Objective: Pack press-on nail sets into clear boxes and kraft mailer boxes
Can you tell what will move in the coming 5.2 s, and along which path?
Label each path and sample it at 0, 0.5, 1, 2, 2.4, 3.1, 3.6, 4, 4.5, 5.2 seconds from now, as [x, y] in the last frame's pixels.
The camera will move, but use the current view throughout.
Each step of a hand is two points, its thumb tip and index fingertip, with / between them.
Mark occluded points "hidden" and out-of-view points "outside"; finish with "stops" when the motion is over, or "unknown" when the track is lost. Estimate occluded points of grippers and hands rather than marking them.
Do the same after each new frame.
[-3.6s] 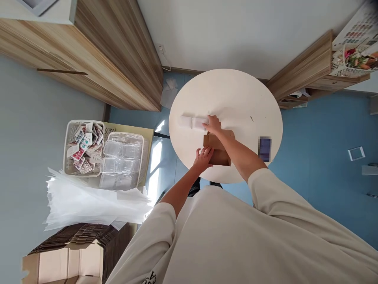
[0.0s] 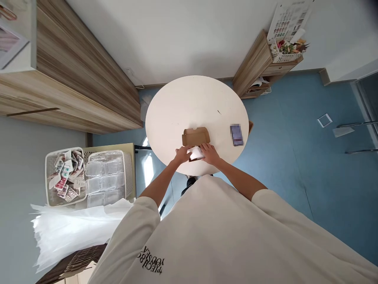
white foam-wrapped nail box: [201, 153] [201, 153] [201, 153] [203, 145] [203, 148] hidden hidden hidden hidden hidden
left hand: [190, 152]/[192, 148] [195, 157]/[199, 150] [186, 150]/[187, 146] [184, 135]/[189, 137] [186, 143]/[189, 142] [191, 152]/[187, 147] [190, 152]/[186, 150] [191, 154]/[187, 151] [195, 156]/[189, 145] [190, 148]/[189, 145]
right hand: [202, 159]/[199, 147] [202, 158]/[199, 147] [204, 153]/[202, 145] [213, 135]/[206, 135] [208, 142]/[207, 138] [206, 150]/[208, 143] [206, 152]/[209, 145] [206, 153]/[210, 149] [204, 151]/[207, 143] [207, 146]/[206, 143]

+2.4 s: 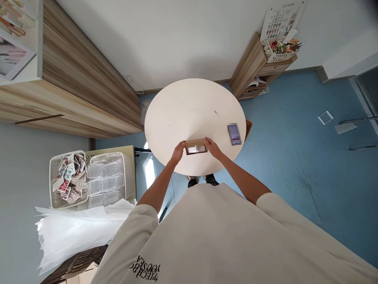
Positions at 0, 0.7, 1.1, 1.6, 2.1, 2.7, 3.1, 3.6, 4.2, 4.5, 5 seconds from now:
left hand: [184, 143]/[187, 142] [189, 152]/[185, 147] [189, 153]/[185, 150] [189, 155]/[186, 152] [194, 156]/[187, 145] [188, 148]/[187, 146] [187, 148]/[187, 147] [186, 149]/[187, 147] [186, 149]/[188, 147] [185, 149]/[189, 145] [188, 151]/[189, 140]
right hand: [205, 141]/[204, 138] [204, 150]/[206, 143] [204, 152]/[208, 145] [205, 152]/[209, 149] [202, 151]/[205, 143] [205, 146]/[204, 143] [206, 146]/[205, 145] [207, 147]/[206, 146] [206, 147]/[206, 145] [207, 146]/[205, 145] [204, 149]/[204, 138]

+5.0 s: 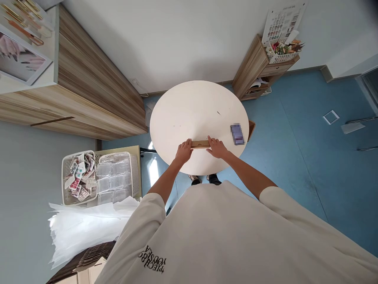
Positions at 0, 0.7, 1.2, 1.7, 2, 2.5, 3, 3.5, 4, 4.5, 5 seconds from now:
kraft mailer box: [200, 144] [199, 142] [200, 143] [205, 138] [213, 132] [247, 131] [255, 131] [251, 128] [251, 128] hidden hidden
left hand: [192, 150]/[193, 140] [191, 155]/[192, 146] [191, 161]/[193, 150] [198, 155]/[198, 144] [210, 148]/[210, 137] [251, 141]/[254, 129] [267, 138]/[267, 127] [260, 136]/[261, 128] [239, 139]/[237, 129] [203, 150]/[200, 139] [178, 157]/[174, 148]
right hand: [207, 149]/[208, 138] [206, 149]/[206, 144] [206, 155]/[206, 146] [211, 150]/[214, 141] [224, 142]/[227, 133] [267, 138]/[269, 132] [279, 138]/[280, 133] [273, 136]/[269, 132] [253, 134]/[248, 131] [217, 142]/[213, 139] [193, 146]/[189, 144]

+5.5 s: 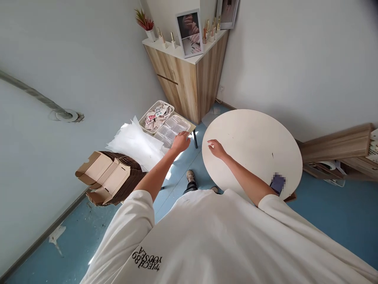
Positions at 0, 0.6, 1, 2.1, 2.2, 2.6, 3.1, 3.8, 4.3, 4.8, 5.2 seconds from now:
small clear plastic box: hidden [173, 123] [174, 125] [224, 148] [230, 154] [235, 163] [235, 163] [239, 158] [239, 159] [238, 162] [239, 162]
left hand: [189, 138]/[190, 133] [172, 126]/[171, 122] [173, 128]/[171, 122] [219, 151]/[226, 145] [224, 157]/[231, 150] [229, 167]/[233, 159] [231, 165]/[234, 159] [238, 156]/[235, 155] [236, 160]/[236, 154] [230, 165]/[232, 158] [232, 166]/[235, 160]
right hand: [209, 145]/[206, 142] [180, 130]/[178, 128] [177, 129]/[175, 126] [222, 153]/[226, 141] [228, 159]/[231, 149] [236, 169]/[237, 163] [238, 168]/[235, 163] [242, 159]/[239, 160] [243, 160]/[240, 161] [246, 158]/[245, 156] [245, 166]/[243, 162]

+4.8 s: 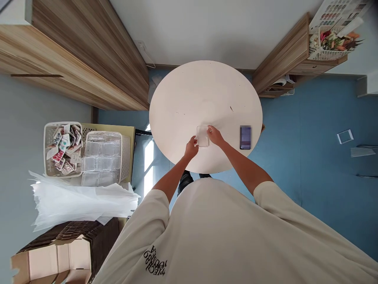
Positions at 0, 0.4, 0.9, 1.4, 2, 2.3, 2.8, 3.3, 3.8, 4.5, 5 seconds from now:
press-on nail set card: hidden hidden hidden hidden hidden hidden [62, 156] [106, 136] [187, 130] [205, 142] [204, 143]
left hand: [197, 146]/[196, 136] [199, 147]/[199, 138] [183, 139]/[182, 131] [127, 147]/[129, 138] [75, 160]/[75, 157] [83, 155]/[84, 153] [68, 157]/[73, 153] [107, 144]/[108, 136] [183, 140]/[189, 134] [200, 148]/[200, 141] [200, 148]/[200, 141]
right hand: [208, 131]/[207, 127] [211, 139]/[208, 135] [206, 131]/[202, 128] [158, 134]/[152, 135] [98, 152]/[94, 154] [92, 155]/[89, 157] [89, 153]/[87, 155] [108, 129]/[116, 130] [194, 133]/[196, 127] [211, 144]/[212, 142] [210, 145]/[209, 144]

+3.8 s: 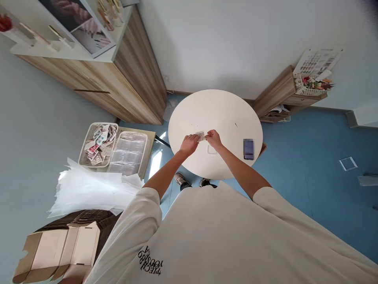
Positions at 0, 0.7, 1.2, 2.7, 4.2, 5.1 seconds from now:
press-on nail set card: [201, 136] [213, 149] [213, 150] [214, 146] stops
left hand: [197, 143]/[201, 139] [209, 154]/[209, 148] [209, 154]/[209, 149] [210, 142]/[211, 136] [205, 159]/[211, 152] [192, 156]/[195, 147]
right hand: [206, 138]/[208, 134] [219, 152]/[220, 150] [218, 152]/[217, 151] [221, 137]/[219, 137] [215, 161]/[212, 153] [206, 152]/[200, 147]

